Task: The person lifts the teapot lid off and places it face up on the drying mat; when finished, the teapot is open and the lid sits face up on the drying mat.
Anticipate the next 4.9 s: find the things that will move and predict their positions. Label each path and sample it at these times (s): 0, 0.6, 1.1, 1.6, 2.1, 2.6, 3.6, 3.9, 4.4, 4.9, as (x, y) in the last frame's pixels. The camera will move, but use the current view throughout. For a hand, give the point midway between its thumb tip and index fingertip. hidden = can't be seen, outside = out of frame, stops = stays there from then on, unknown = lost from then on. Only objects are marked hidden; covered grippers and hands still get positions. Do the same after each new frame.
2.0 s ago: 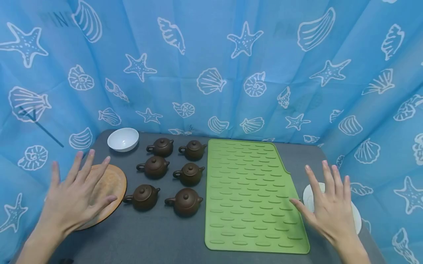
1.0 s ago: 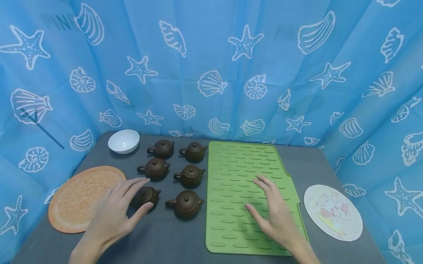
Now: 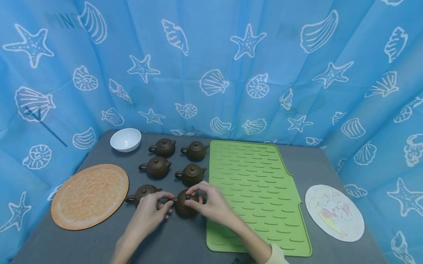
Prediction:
brown clay teapot lid: (187, 198) (189, 196) (213, 181) (220, 183) (220, 191) stops
brown clay teapot lid: (192, 170) (192, 170) (192, 170) (192, 170) (192, 170) (192, 170) (191, 170) (190, 170) (190, 169) (207, 172)
left hand: (178, 201) (178, 200) (177, 200) (177, 200) (177, 199) (178, 196) (183, 171) stops
right hand: (189, 199) (194, 193) (220, 177) (224, 182) (225, 191) (222, 191) (196, 169) (193, 169) (193, 168) (212, 172)

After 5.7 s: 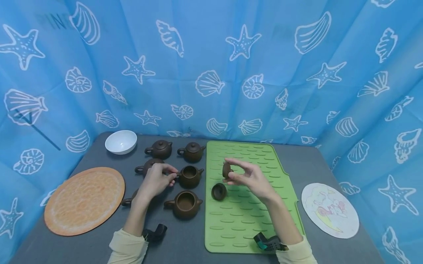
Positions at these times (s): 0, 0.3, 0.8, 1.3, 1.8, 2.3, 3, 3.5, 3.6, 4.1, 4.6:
brown clay teapot lid: (226, 170) (231, 174) (236, 188) (237, 193) stops
left hand: (180, 174) (180, 174) (180, 174) (180, 174) (180, 173) (180, 173) (181, 160) (183, 149) stops
right hand: (231, 167) (232, 174) (239, 188) (241, 193) (237, 193) (237, 186) (214, 162) (197, 146) (196, 146) (195, 144) (204, 148)

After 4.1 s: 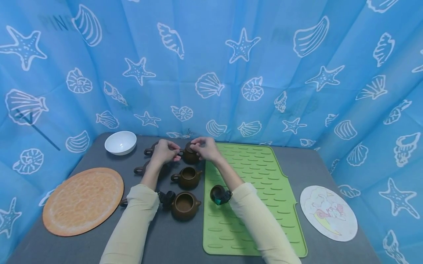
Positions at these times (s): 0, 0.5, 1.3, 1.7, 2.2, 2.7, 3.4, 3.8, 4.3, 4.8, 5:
brown clay teapot lid: (190, 147) (198, 151) (237, 170) (247, 182) (255, 195) stops
left hand: (183, 150) (183, 150) (184, 151) (184, 151) (184, 151) (184, 151) (182, 151) (168, 146) (149, 149) stops
right hand: (195, 145) (204, 149) (241, 167) (252, 181) (260, 194) (257, 195) (255, 187) (237, 174) (195, 159) (171, 146) (166, 143)

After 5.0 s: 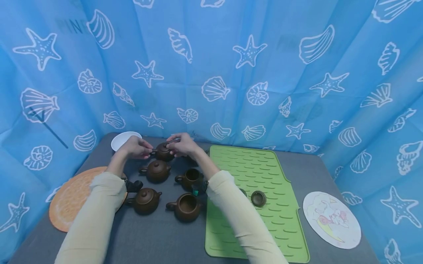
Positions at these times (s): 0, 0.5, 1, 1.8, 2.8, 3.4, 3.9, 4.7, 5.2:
brown clay teapot lid: (165, 147) (163, 147) (163, 144) (213, 158) (222, 174) stops
left hand: (155, 150) (156, 151) (155, 151) (156, 151) (156, 151) (155, 150) (152, 149) (147, 161) (145, 168)
right hand: (172, 144) (167, 146) (167, 142) (218, 153) (225, 173) (223, 175) (224, 173) (200, 172) (166, 166)

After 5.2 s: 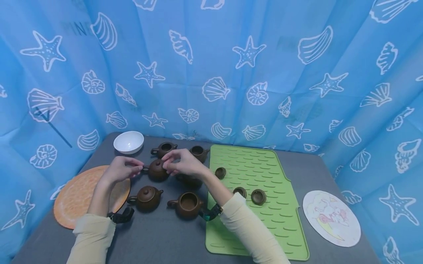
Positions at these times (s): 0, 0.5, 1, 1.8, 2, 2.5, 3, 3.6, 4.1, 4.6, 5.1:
brown clay teapot lid: (157, 165) (157, 165) (158, 165) (210, 165) (220, 166) (237, 167) (239, 174) stops
left hand: (146, 167) (148, 166) (148, 167) (148, 167) (148, 167) (148, 167) (148, 167) (147, 168) (147, 167) (143, 171) (140, 184)
right hand: (167, 164) (160, 163) (162, 161) (216, 160) (225, 160) (240, 165) (243, 172) (240, 172) (247, 167) (230, 168) (190, 183)

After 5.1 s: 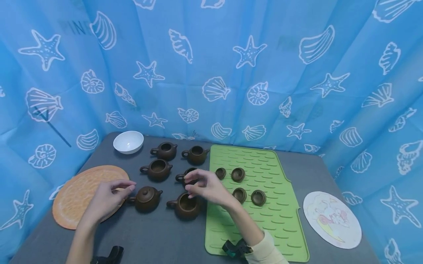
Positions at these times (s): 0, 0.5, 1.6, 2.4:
brown clay teapot lid: (145, 194) (144, 195) (173, 191) (239, 165)
left hand: (139, 185) (136, 194) stops
right hand: (189, 183) (148, 194) (178, 190) (244, 163)

